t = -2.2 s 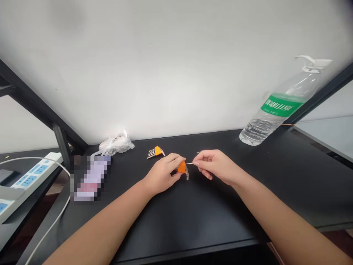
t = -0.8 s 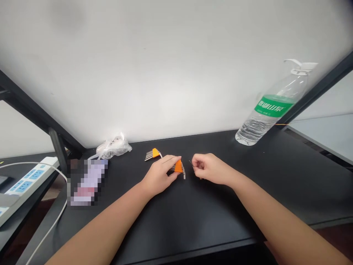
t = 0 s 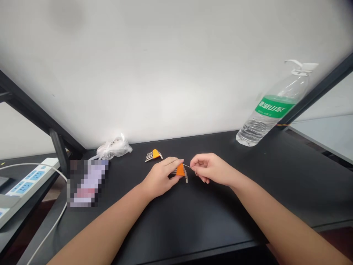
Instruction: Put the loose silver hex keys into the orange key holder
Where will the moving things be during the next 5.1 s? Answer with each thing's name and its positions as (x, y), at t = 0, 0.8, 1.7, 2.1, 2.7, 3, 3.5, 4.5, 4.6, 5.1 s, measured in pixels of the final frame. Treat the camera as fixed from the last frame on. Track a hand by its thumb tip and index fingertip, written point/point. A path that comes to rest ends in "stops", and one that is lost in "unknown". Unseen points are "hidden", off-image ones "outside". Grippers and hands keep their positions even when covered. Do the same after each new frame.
orange hex key holder: (180, 170) (177, 165) (178, 167) (177, 167) stops
left hand: (180, 175)/(186, 162) (177, 171)/(180, 157) (179, 172)/(180, 166) (178, 173)/(177, 166) (176, 172)/(176, 167) (176, 173)/(175, 167) (177, 171)/(178, 158) stops
right hand: (194, 170)/(194, 170) (183, 171)/(183, 168) (183, 167)/(182, 170) (188, 165)/(184, 165) (193, 165)/(193, 166) (196, 167)/(194, 167) (195, 162)/(193, 159) (199, 154)/(198, 158) (200, 153)/(200, 157) (204, 155)/(203, 157)

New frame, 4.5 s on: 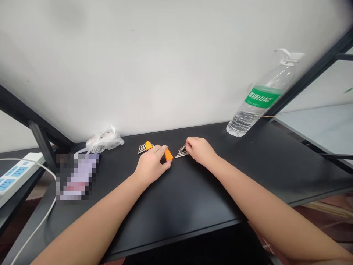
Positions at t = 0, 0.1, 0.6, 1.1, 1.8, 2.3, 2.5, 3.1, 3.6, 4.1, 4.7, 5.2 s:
largest silver hex key: hidden (183, 154) (183, 154) (183, 154) (183, 154) (183, 154) (183, 154) (178, 157) (179, 158) (182, 151) (173, 161) (166, 160)
right hand: (190, 145)/(189, 149) (191, 145)/(191, 148) (195, 146)/(194, 148) (193, 144)/(193, 146) (200, 150)/(194, 151) (193, 149)/(187, 149) (188, 151)/(186, 147) (187, 157)/(184, 155) (189, 159)/(188, 162) (193, 152)/(189, 156) (176, 162)/(175, 161) (189, 156)/(188, 158)

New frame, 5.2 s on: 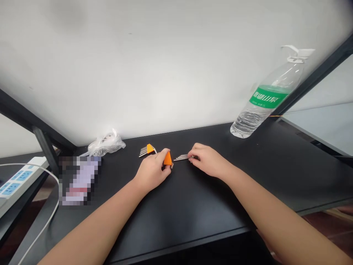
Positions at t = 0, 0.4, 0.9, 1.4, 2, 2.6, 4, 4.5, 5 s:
orange hex key holder: (168, 159) (168, 159) (168, 159) (172, 161) (170, 161) (170, 161) (172, 163) (170, 161) (173, 164)
largest silver hex key: (167, 166) (167, 165) (167, 164) (172, 167) (170, 166) (170, 165) (172, 168) (170, 167) (173, 169)
large silver hex key: (181, 159) (184, 167) (180, 158) (177, 162) (170, 164) (170, 163) (171, 166) (169, 164) (172, 167)
medium silver hex key: hidden hidden hidden hidden hidden (184, 158) (179, 160) (172, 161) (174, 164)
right hand: (191, 159)/(190, 162) (194, 165)/(194, 167) (188, 158)/(188, 159) (181, 159)/(181, 160) (179, 166)/(179, 165) (191, 158)/(189, 159) (180, 159)/(177, 162) (178, 163)/(176, 160) (178, 160)/(183, 166)

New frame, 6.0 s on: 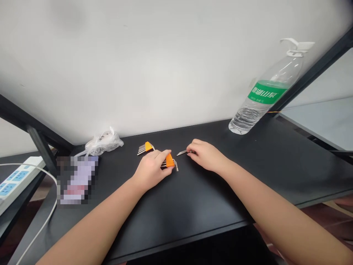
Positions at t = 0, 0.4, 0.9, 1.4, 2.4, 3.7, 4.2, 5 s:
orange hex key holder: (170, 161) (169, 159) (170, 158) (172, 160) (176, 165) (170, 154) (169, 154) (171, 157)
largest silver hex key: (169, 166) (168, 163) (170, 163) (172, 166) (175, 170) (170, 160) (169, 159) (170, 163)
medium silver hex key: (183, 153) (185, 159) (181, 155) (180, 158) (179, 163) (169, 154) hidden hidden
left hand: (170, 165)/(171, 152) (170, 163)/(171, 148) (170, 164)/(172, 149) (173, 167)/(174, 152) (177, 172)/(178, 155) (169, 162)/(168, 146) (169, 162)/(167, 145) (170, 164)/(171, 148)
right hand: (191, 153)/(189, 155) (195, 159)/(195, 162) (188, 159)/(189, 160) (188, 160)/(188, 160) (183, 161)/(184, 161) (179, 154)/(175, 154) (190, 151)/(187, 153) (192, 159)/(192, 160)

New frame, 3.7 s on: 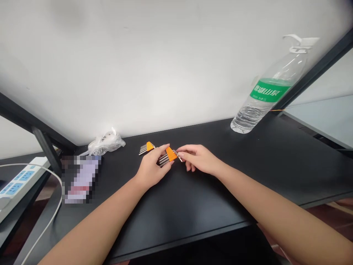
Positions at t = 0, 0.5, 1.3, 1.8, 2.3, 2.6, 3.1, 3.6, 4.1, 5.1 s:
orange hex key holder: (171, 154) (170, 154) (172, 156) (174, 159) (175, 161) (176, 161) (174, 158) (170, 157) (169, 157) (168, 155)
largest silver hex key: (171, 160) (170, 159) (171, 162) (173, 164) (174, 166) (175, 166) (174, 163) (169, 163) (169, 163) (168, 160)
slim silver hex key: hidden (184, 151) (184, 152) (183, 156) (182, 157) (183, 157) (174, 153) hidden hidden hidden
left hand: (171, 162)/(169, 146) (170, 161)/(168, 145) (171, 164)/(173, 148) (173, 166)/(176, 150) (174, 167)/(177, 152) (174, 167)/(177, 152) (174, 165)/(176, 150) (171, 163)/(172, 149) (170, 163)/(170, 148) (169, 161)/(167, 147)
right hand: (180, 154)/(177, 154) (192, 150)/(189, 152) (194, 159)/(193, 160) (192, 160)/(186, 160) (191, 160)/(187, 160) (192, 159)/(188, 159) (177, 149)/(179, 154) (177, 164)/(167, 154) (177, 169)/(167, 154) (190, 158)/(187, 157)

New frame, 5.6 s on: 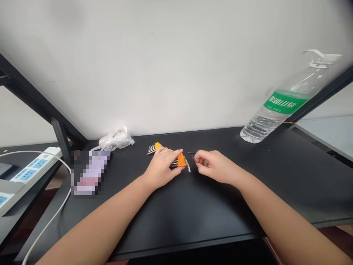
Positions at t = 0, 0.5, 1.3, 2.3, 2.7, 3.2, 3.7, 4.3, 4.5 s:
orange hex key holder: (181, 160) (184, 164) (185, 167) (182, 163) (183, 164) (184, 166) (185, 168) (185, 168) (182, 164)
largest silver hex key: (180, 166) (183, 169) (184, 171) (181, 169) (182, 170) (182, 171) (184, 172) (183, 173) hidden
smallest silver hex key: (192, 152) (192, 152) (192, 152) (192, 152) (200, 161) (191, 161) (189, 160) hidden hidden
left hand: (183, 167)/(184, 152) (185, 170)/(189, 156) (185, 171)/(190, 158) (183, 169)/(186, 155) (183, 170)/(188, 156) (183, 171)/(189, 158) (184, 171)/(189, 161) stops
right hand: (201, 167)/(201, 168) (197, 163)/(194, 165) (192, 156)/(195, 158) (197, 156)/(194, 152) (206, 166)/(207, 167) (196, 166)/(195, 166) (190, 157)/(192, 160) (183, 160)/(187, 160) (182, 167)/(180, 155)

